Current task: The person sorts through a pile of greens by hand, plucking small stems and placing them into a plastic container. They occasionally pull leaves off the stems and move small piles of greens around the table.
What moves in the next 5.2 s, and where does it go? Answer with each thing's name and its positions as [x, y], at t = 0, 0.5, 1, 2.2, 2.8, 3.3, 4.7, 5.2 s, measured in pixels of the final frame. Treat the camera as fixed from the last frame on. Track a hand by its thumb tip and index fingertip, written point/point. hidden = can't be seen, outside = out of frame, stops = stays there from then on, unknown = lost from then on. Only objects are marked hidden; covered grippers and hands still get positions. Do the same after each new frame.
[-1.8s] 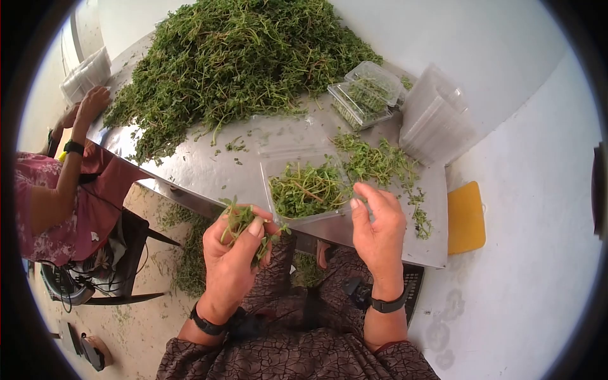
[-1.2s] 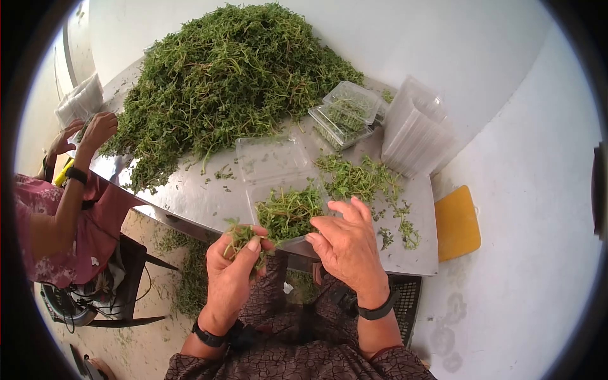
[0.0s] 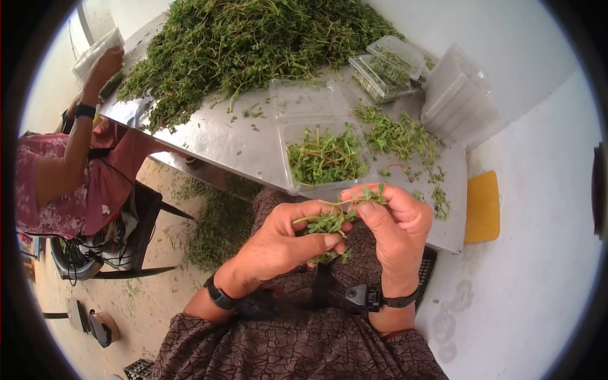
small bunch of leafy greens: [328, 226] [278, 196] [261, 181] [297, 181] [318, 179] [282, 172] [312, 205] [308, 213]
single leafy sprig: [361, 199] [353, 145] hidden hidden hidden hidden hidden hidden
thin green stem: hidden hidden hidden hidden [311, 179] [341, 129] hidden hidden
left hand: [336, 238]/[349, 224] [284, 198]/[293, 188] [264, 182]/[275, 171] [279, 153]/[317, 162] [313, 186]/[325, 173] [276, 174]/[289, 165] [306, 210]/[309, 186] [310, 221]/[318, 197]
right hand: [363, 202]/[352, 194] [357, 150]/[359, 144] [321, 164]/[321, 141] [315, 192]/[318, 171] [346, 171]/[350, 166] [355, 142]/[358, 138] [315, 214]/[316, 191] [322, 212]/[323, 207]

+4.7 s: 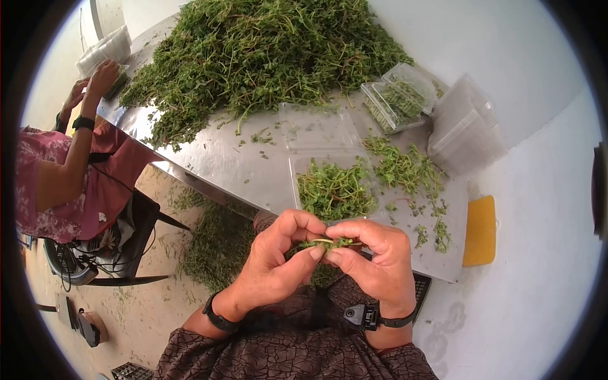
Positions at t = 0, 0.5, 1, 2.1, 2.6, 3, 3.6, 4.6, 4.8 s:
small bunch of leafy greens: [323, 245] [319, 254] [295, 235] [268, 214] [273, 214] [267, 215] [268, 227] [332, 248] [349, 202]
long leafy sprig: [333, 243] [336, 250] [341, 209] [330, 164] hidden hidden hidden hidden hidden
left hand: [317, 250]/[321, 226] [321, 262]/[329, 237] [303, 237]/[314, 230] [277, 213]/[286, 206] [282, 213]/[291, 204] [276, 214]/[287, 207] [246, 193]/[291, 204] [317, 233]/[340, 234] [300, 212]/[321, 212]
right hand: [326, 255]/[329, 232] [334, 254]/[335, 249] [367, 192]/[366, 194] [337, 169]/[338, 150] [319, 203]/[317, 175] [321, 209]/[319, 177] [332, 207]/[332, 174] [353, 247]/[361, 242] [372, 198]/[379, 198]

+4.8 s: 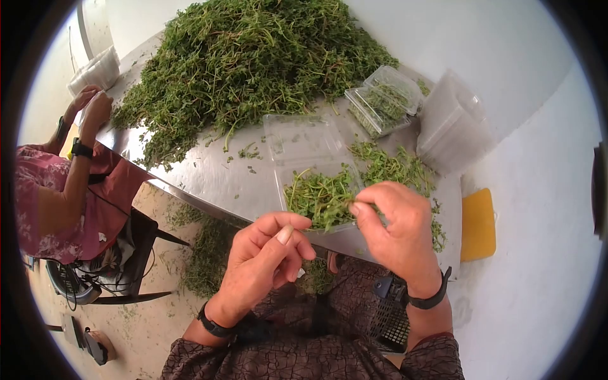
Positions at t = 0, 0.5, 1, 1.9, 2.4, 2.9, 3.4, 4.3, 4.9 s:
branching cluster of green sprigs: hidden hidden hidden hidden [397, 169] [397, 169] [399, 171] [396, 193] [311, 264]
left hand: [286, 225]/[307, 223] [289, 205]/[295, 184] [321, 219]/[312, 189] [263, 221]/[268, 212] [269, 227]/[275, 223] [266, 227]/[272, 226] [266, 227]/[273, 227] [298, 253]/[315, 208] [290, 235]/[326, 240]
right hand: [357, 205]/[363, 205] [351, 182]/[357, 165] [327, 205]/[329, 181] [395, 174]/[395, 154] [397, 172]/[393, 170] [413, 173]/[409, 161] [400, 185]/[399, 182] [393, 197]/[390, 199] [316, 269]/[314, 259]

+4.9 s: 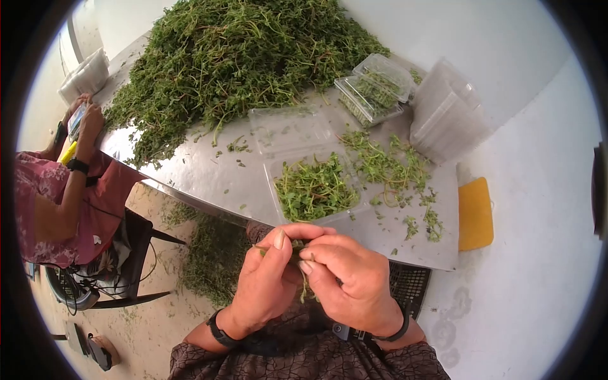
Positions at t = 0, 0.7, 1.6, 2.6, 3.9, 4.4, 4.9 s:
branching cluster of green sprigs: [299, 258] [315, 236] [265, 255] [247, 212] [289, 178] hidden hidden
left hand: [279, 229]/[317, 232] [285, 228]/[312, 221] [256, 212]/[282, 210] [222, 177]/[245, 162] [280, 174]/[289, 162] [299, 178]/[309, 154] [266, 206]/[258, 172]
right hand: [307, 263]/[304, 252] [353, 221]/[349, 215] [356, 185]/[364, 167] [357, 229]/[368, 213] [349, 239]/[354, 225] [343, 239]/[345, 226] [330, 222]/[327, 196]

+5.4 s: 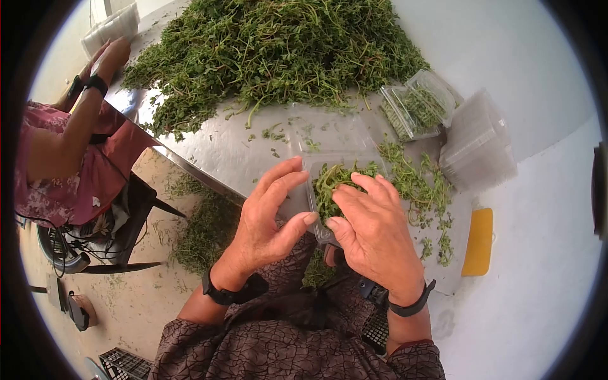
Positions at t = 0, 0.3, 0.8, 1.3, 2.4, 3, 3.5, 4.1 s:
left hand: [309, 217]/[305, 174] [312, 217]/[303, 174] [307, 216]/[303, 174] [307, 216]/[302, 173] [293, 181]/[287, 162] [293, 180]/[286, 166] [295, 179]/[289, 170] [290, 181]/[287, 170]
right hand: [331, 222]/[337, 196] [327, 221]/[331, 195] [324, 211]/[324, 182] [329, 224]/[330, 197] [438, 178]/[434, 174] [434, 191]/[440, 198] [438, 180]/[437, 180] [440, 185]/[439, 182]

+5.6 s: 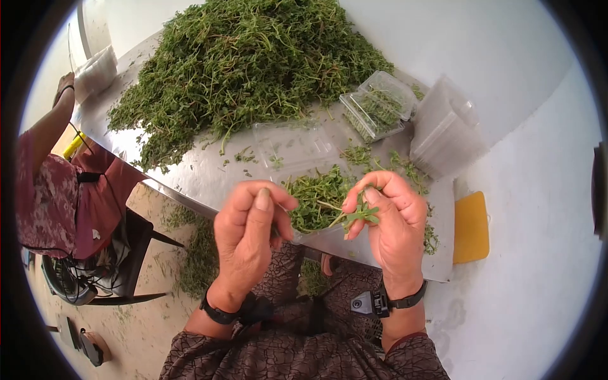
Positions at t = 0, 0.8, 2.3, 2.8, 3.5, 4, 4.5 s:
few leafy green sprigs: [357, 211] [327, 187] hidden hidden hidden hidden hidden
large handful of greens: hidden hidden hidden [297, 91] [285, 100] [308, 120] [374, 177]
left hand: [258, 193]/[282, 194] [295, 184]/[310, 165] [300, 245]/[290, 234] [281, 257]/[263, 247] [274, 267]/[254, 253] [270, 261]/[251, 247] [273, 235]/[266, 222]
right hand: [369, 188]/[354, 189] [342, 183]/[337, 176] [394, 149]/[397, 128] [315, 105]/[314, 87] [289, 110]/[288, 97] [327, 136]/[330, 129] [394, 197]/[398, 190]

